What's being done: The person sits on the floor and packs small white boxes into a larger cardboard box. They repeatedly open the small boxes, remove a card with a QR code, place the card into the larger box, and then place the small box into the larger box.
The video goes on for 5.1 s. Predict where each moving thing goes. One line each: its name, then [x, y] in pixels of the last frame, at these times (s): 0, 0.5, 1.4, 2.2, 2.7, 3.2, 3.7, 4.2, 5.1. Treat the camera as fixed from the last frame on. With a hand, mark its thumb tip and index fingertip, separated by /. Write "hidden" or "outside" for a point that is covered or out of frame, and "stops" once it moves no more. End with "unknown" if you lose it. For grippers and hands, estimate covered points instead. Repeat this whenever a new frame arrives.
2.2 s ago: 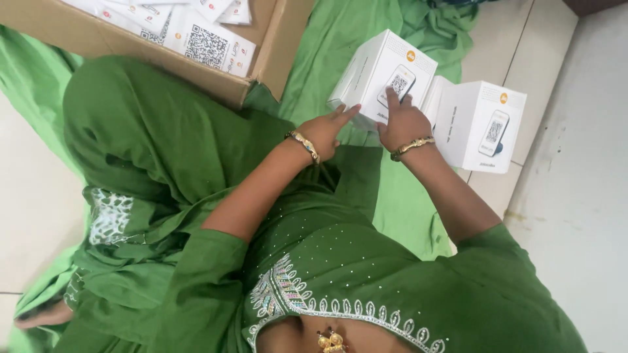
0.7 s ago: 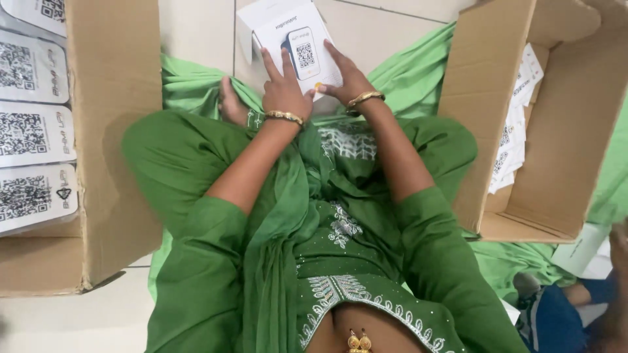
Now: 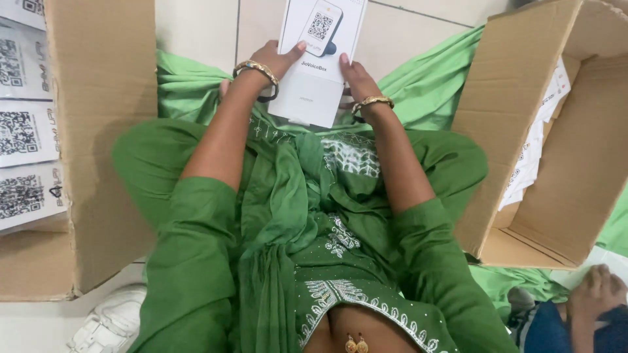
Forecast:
small white product box: [316, 54] [326, 35] outside [459, 105] stops
white QR code card: hidden hidden [326, 35] [539, 137] [547, 162] [539, 156] [549, 147] [564, 152] [521, 179]
left hand: [307, 48]/[277, 47] [260, 3]/[267, 41] [304, 68]/[294, 19] [497, 148]/[521, 98] [502, 171]/[527, 126] [496, 166]/[522, 121] [506, 162]/[529, 117] [518, 170]/[542, 124] [497, 134]/[533, 101]
right hand: [341, 56]/[346, 59] [377, 80]/[375, 40] [343, 66]/[356, 55] [534, 159]/[569, 137] [548, 183]/[581, 164] [542, 177]/[571, 157] [546, 170]/[577, 150] [559, 175]/[587, 157] [543, 176]/[572, 170]

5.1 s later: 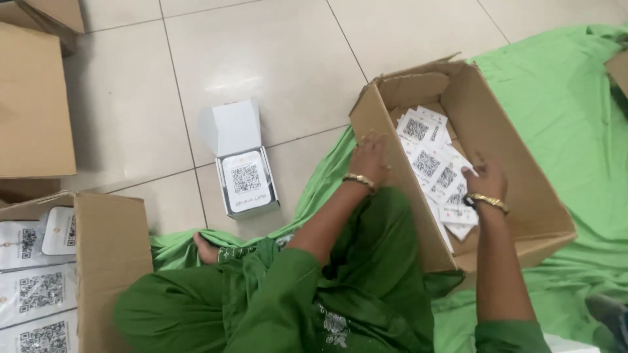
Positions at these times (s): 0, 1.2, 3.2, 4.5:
small white product box: [242, 167] [244, 195] [223, 203] [223, 203]
white QR code speaker device: [246, 180] [249, 211] outside [57, 322]
left hand: [385, 170]/[381, 139] [264, 233]/[231, 206] outside [91, 302]/[57, 322]
right hand: [460, 171]/[478, 153] [257, 202]/[265, 176] [80, 271]/[40, 277] [92, 277]/[62, 279]

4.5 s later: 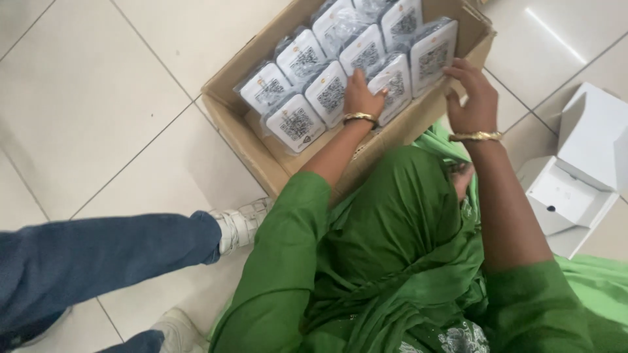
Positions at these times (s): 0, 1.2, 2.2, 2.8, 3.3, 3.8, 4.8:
small white product box: [572, 186] [572, 186] [537, 238] [559, 211] [560, 217] [543, 218] [541, 230]
right hand: [448, 94]/[446, 71] [483, 138]/[487, 122] outside/[615, 200] outside [594, 256]/[619, 218] [553, 244]/[605, 220] [579, 257]/[599, 232]

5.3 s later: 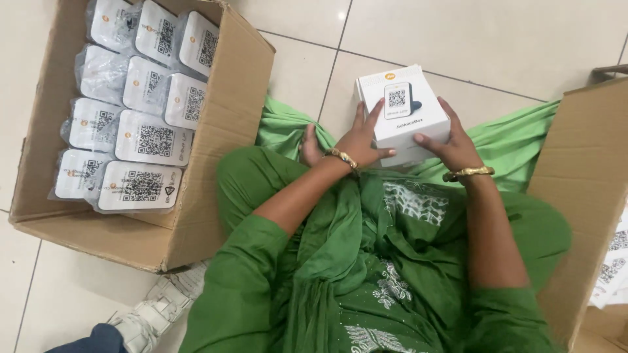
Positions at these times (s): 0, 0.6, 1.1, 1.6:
small white product box: [401, 113] [406, 113] [406, 117] [389, 115]
left hand: [394, 156]/[379, 98] [390, 147]/[365, 121] [388, 153]/[378, 154] [383, 167]/[366, 152]
right hand: [416, 138]/[441, 100] [414, 138]/[443, 117] [409, 152]/[412, 154] [404, 167]/[414, 140]

